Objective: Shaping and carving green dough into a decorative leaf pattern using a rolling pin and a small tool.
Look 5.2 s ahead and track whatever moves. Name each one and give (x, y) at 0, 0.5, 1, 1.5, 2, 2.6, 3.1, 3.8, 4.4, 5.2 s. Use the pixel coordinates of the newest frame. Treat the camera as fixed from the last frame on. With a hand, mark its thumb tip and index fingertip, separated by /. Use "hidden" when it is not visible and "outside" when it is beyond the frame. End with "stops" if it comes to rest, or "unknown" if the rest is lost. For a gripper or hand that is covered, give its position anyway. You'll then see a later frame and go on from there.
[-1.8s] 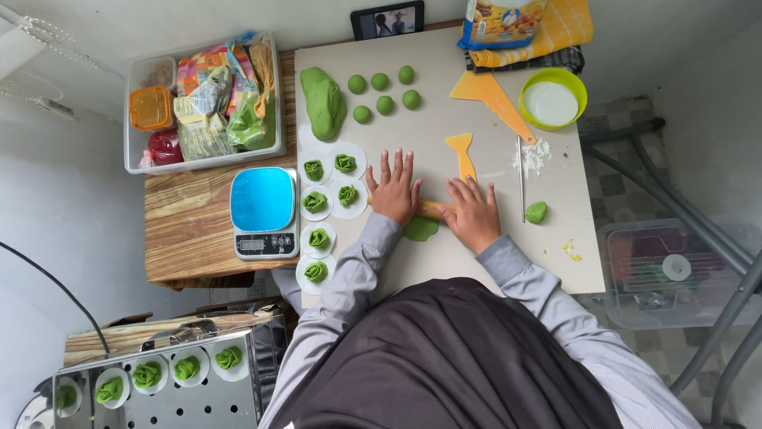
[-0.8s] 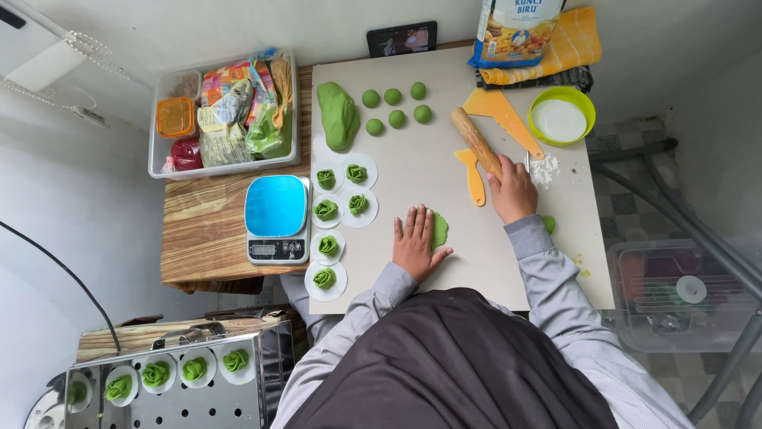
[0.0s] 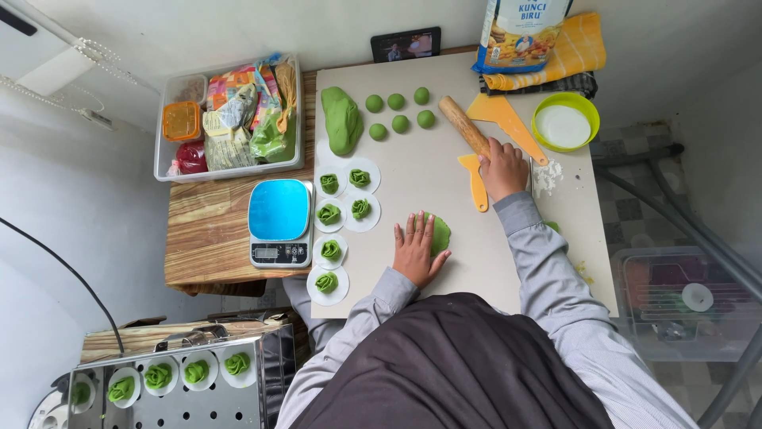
wooden rolling pin: (472, 135) (474, 134) (493, 129) (498, 129) (494, 129) (493, 129) (494, 129) (486, 143) stops
small yellow plastic scraper: (475, 181) (475, 181) (475, 181) (475, 181) (475, 181) (475, 181) (475, 181) (469, 188) (463, 197) (473, 184)
left hand: (449, 253)/(431, 217) (449, 252)/(431, 217) (449, 252)/(431, 217) (448, 252)/(431, 218) (449, 253)/(431, 218) (450, 253)/(433, 219) (450, 253)/(435, 221) (448, 253)/(433, 220) (430, 260)/(418, 230) (428, 259)/(417, 234)
right hand: (481, 157)/(491, 141) (483, 154)/(496, 136) (499, 153)/(511, 135) (503, 152)/(516, 135) (491, 164)/(498, 149) (486, 172)/(495, 156) (485, 172)/(495, 155) (470, 207)/(467, 193) (474, 210)/(478, 196) (480, 195)/(486, 193)

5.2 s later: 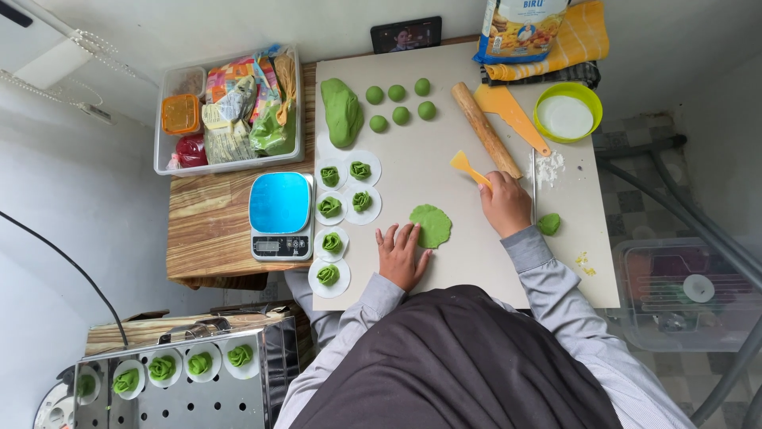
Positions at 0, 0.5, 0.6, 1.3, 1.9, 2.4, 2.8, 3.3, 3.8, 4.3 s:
small yellow plastic scraper: (475, 174) (474, 192) (479, 194) (489, 206) stops
right hand: (482, 186)/(487, 183) (479, 191)/(486, 191) (486, 192)/(490, 193) (487, 199)/(499, 190) (481, 203)/(497, 186) (476, 205)/(504, 184) (477, 205)/(510, 182) stops

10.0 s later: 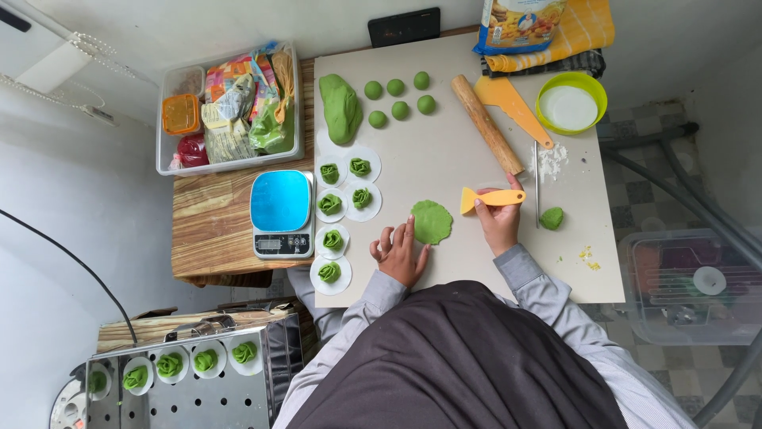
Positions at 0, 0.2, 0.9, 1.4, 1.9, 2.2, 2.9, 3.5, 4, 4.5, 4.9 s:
small yellow plastic scraper: (492, 199) (492, 198) (493, 197) (450, 220) (442, 221) (440, 222) (435, 228) (451, 239) (490, 229) (493, 225) (494, 223)
left hand: (428, 246)/(411, 218) (428, 246)/(412, 218) (419, 243)/(402, 217) (428, 246)/(408, 217) (430, 247)/(415, 219) (431, 249)/(423, 221) (434, 250)/(428, 224) (435, 254)/(428, 225) (443, 254)/(436, 227) (449, 254)/(446, 238) (450, 258)/(452, 245)
right hand: (477, 201)/(512, 175) (477, 201)/(512, 175) (484, 198)/(512, 175) (447, 228)/(453, 211) (438, 227)/(442, 212) (435, 227)/(440, 213) (433, 232)/(431, 226) (445, 242)/(447, 237) (485, 232)/(491, 222) (487, 227)/(495, 215) (488, 226)/(495, 215)

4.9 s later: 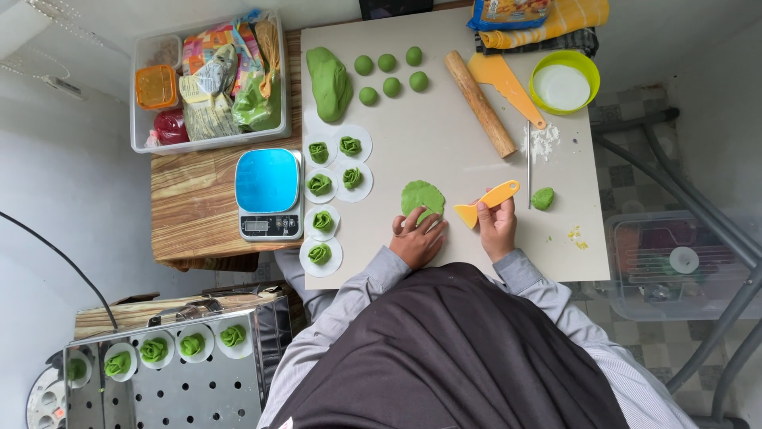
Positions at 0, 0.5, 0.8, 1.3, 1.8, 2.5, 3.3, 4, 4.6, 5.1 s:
small yellow plastic scraper: (487, 201) (436, 189) (434, 189) (430, 192) (451, 185) (449, 167) (426, 179) (423, 183) (422, 184) (425, 172)
left hand: (441, 237)/(444, 224) (425, 223)/(419, 206) (424, 220)/(413, 198) (429, 220)/(418, 195) (432, 223)/(417, 195) (430, 222)/(415, 196) (418, 215)/(401, 190) stops
right hand: (481, 204)/(487, 193) (432, 188)/(436, 188) (430, 190)/(435, 189) (427, 191)/(430, 195) (448, 184)/(455, 188) (436, 168)/(451, 140) (421, 184)/(426, 167) (418, 189)/(420, 173) (416, 190)/(418, 176) (418, 179)/(422, 166)

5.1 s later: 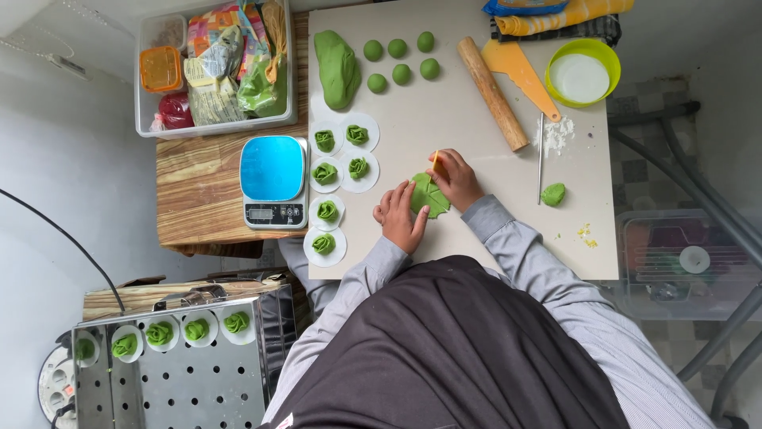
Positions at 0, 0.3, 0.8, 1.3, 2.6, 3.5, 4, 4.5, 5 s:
small yellow plastic scraper: (435, 163) (451, 156) (430, 199) (424, 211) (411, 187) (413, 188) (414, 178) (410, 187) (396, 188)
left hand: (428, 208)/(415, 184) (429, 209)/(414, 183) (423, 211)/(412, 189) (425, 213)/(416, 193) (420, 188)/(414, 177) (423, 188)/(416, 182) (423, 185)/(415, 178) (423, 189)/(415, 183) (407, 183)/(402, 177)
right hand: (427, 171)/(432, 157) (440, 158)/(447, 148) (417, 201)/(415, 191) (414, 214)/(411, 202) (448, 174)/(458, 156) (442, 175)/(452, 159) stops

